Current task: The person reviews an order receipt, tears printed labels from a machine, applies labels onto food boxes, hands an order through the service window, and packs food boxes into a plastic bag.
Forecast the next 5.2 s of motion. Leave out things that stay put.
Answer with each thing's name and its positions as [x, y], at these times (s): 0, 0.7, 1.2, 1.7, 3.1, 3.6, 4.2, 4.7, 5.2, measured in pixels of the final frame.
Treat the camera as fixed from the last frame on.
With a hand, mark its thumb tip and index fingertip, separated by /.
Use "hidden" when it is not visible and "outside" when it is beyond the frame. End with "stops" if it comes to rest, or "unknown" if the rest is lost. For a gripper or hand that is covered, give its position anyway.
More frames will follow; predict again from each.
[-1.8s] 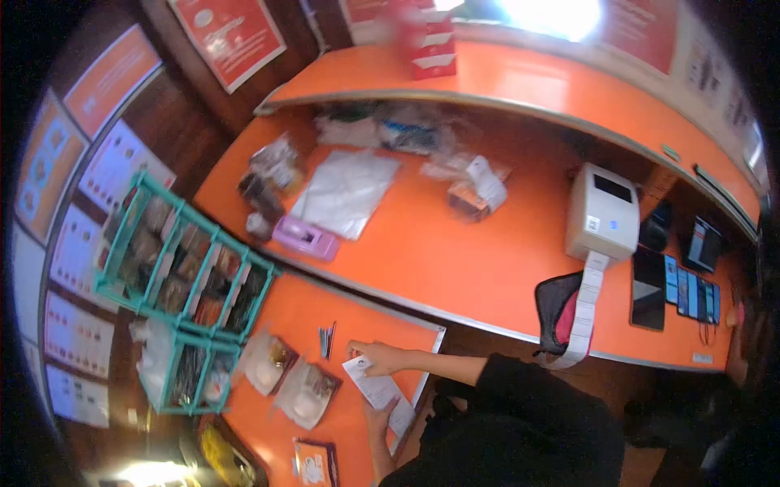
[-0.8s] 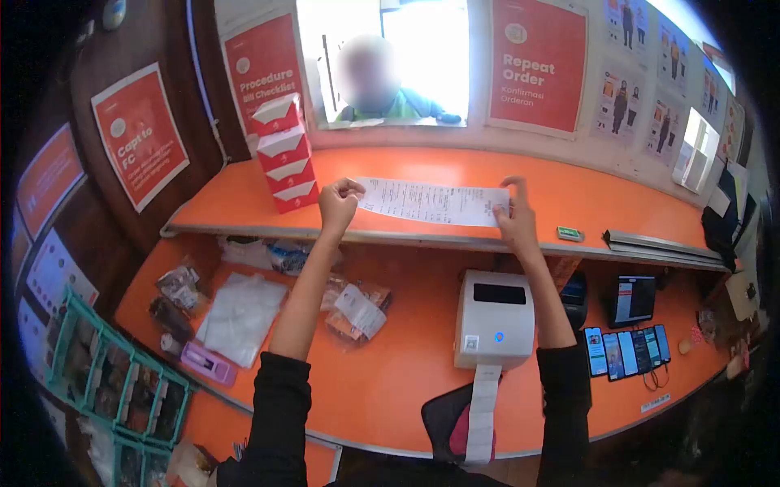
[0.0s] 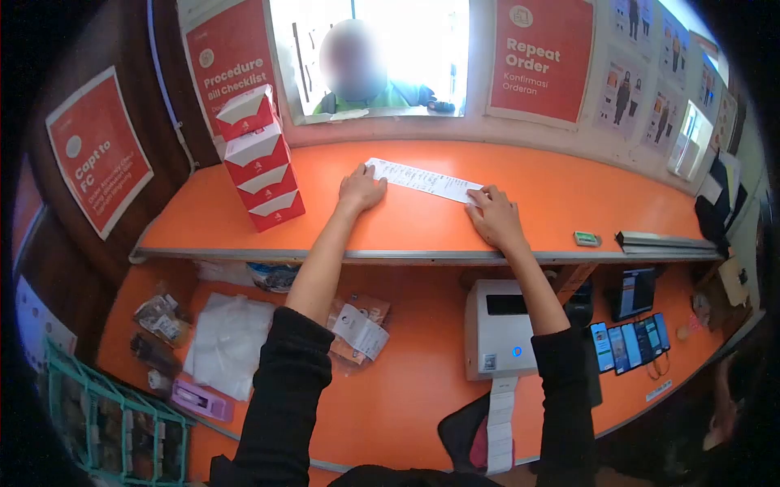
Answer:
long white order receipt: [424, 180] [428, 177] [428, 177] [428, 177] [415, 165] [419, 167] stops
left hand: [387, 180]/[371, 168] [384, 174]/[371, 159] [385, 174]/[372, 160] [385, 174]/[371, 160] [378, 165]/[363, 153] [376, 164]/[359, 151] [368, 161]/[362, 155] [357, 158]/[359, 151] [363, 154]/[370, 152]
right hand: [469, 208]/[473, 195] [471, 207]/[479, 195] [472, 205]/[480, 197] [473, 205]/[481, 198] [461, 186]/[471, 177] [459, 187]/[472, 176] [470, 186]/[476, 181] stops

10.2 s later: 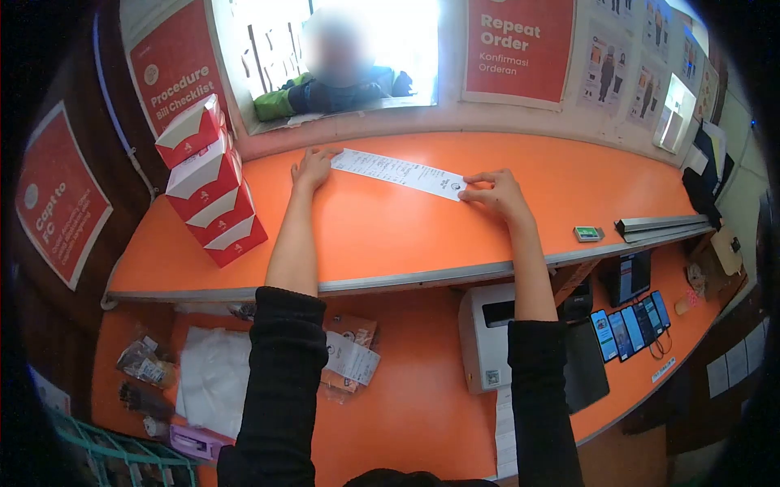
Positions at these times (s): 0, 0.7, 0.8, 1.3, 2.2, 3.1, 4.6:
long white order receipt: [399, 172] [398, 172] [399, 172] [400, 173] [402, 172] [448, 190] outside
left hand: [324, 160]/[336, 150] [326, 157]/[337, 151] [325, 158]/[336, 151] [325, 159]/[336, 151] [359, 160]/[369, 150] [504, 228]/[510, 207] outside

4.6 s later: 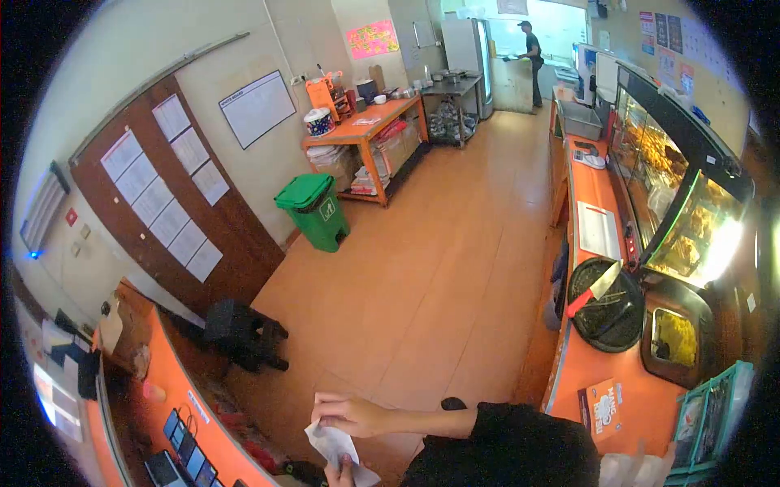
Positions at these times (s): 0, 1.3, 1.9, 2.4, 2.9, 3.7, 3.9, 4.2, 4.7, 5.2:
long white order receipt: [338, 452] [446, 341] [445, 381] [509, 442] outside outside outside outside outside outside
left hand: [347, 457]/[351, 459] [451, 335]/[461, 331] [413, 371]/[414, 367] [459, 409]/[474, 401] outside outside outside outside outside [586, 438]/[614, 427]
right hand: [322, 426]/[321, 422] [460, 322]/[462, 318] [481, 377]/[479, 375] [529, 460]/[532, 458] outside outside outside outside outside outside

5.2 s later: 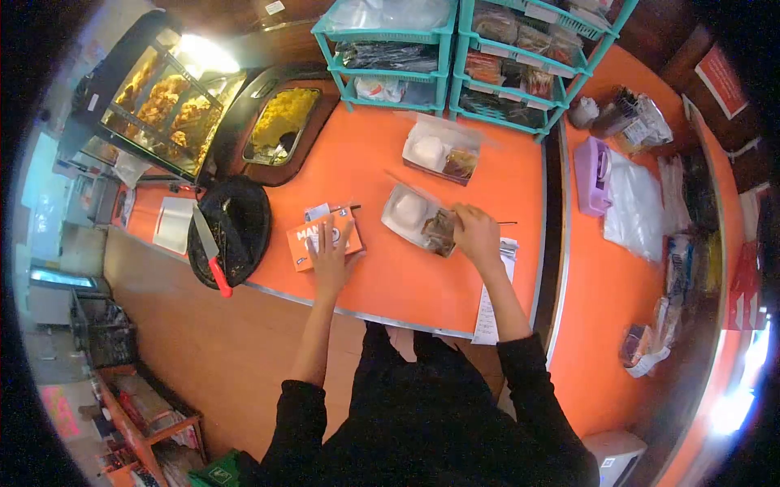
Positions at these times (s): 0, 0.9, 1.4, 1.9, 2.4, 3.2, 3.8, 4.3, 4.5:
orange Mang Katsu food box: [422, 220] [409, 262] [413, 273] [414, 268] [412, 275] stops
clear packet of brown sauce: hidden hidden hidden hidden [356, 267] [398, 218] [506, 368] [515, 427] [515, 431]
small white printed label: hidden hidden hidden hidden hidden [517, 464] [517, 464] [528, 477] [526, 477]
left hand: [362, 255]/[349, 222] [374, 270]/[363, 275] [378, 271]/[377, 266] [387, 248]/[380, 226] [359, 258]/[362, 263] [400, 219]/[396, 214] [538, 380]/[540, 373] [531, 432]/[533, 437] [530, 434]/[534, 438]
right hand: [457, 221]/[453, 200] [434, 268]/[456, 268] [450, 289]/[451, 292] [447, 268]/[462, 252] [467, 333]/[474, 319] [488, 467]/[489, 468] [526, 474]/[533, 477] [530, 486]/[532, 486] outside

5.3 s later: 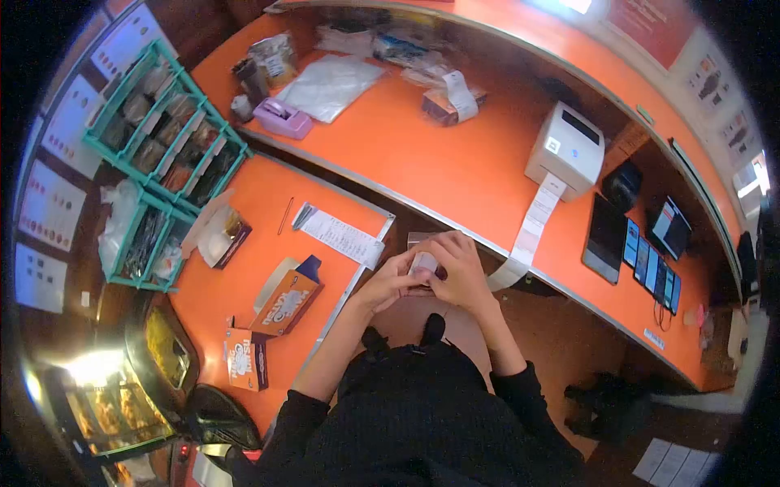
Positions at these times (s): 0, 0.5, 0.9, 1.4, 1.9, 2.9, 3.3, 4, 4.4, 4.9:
clear packet of brown sauce: [422, 264] [371, 283] [342, 266] stops
clear packet of brown sauce: [231, 225] [231, 225] [231, 225] [231, 225] [233, 228] [244, 216] [318, 216] [439, 247] [445, 249] [418, 261]
small white printed label: [423, 264] [369, 290] [341, 265] stops
small white printed label: hidden hidden hidden hidden hidden [541, 213] [541, 213] [542, 222] [486, 267] [419, 269]
left hand: [421, 260]/[436, 253] [370, 296]/[359, 270] [292, 319]/[312, 325] [236, 230]/[232, 236] [232, 233]/[230, 240] [219, 217]/[234, 200] [284, 209]/[301, 193] [412, 233]/[428, 223] [432, 231]/[452, 233] [418, 280]/[425, 257]
right hand: [424, 269]/[425, 244] [365, 281]/[372, 273] [336, 256]/[339, 247] [407, 266]/[413, 262] [438, 269]/[440, 266] [549, 212]/[556, 204] [550, 219]/[558, 209] [557, 222]/[560, 221] [497, 260]/[502, 247] [413, 265]/[417, 236]

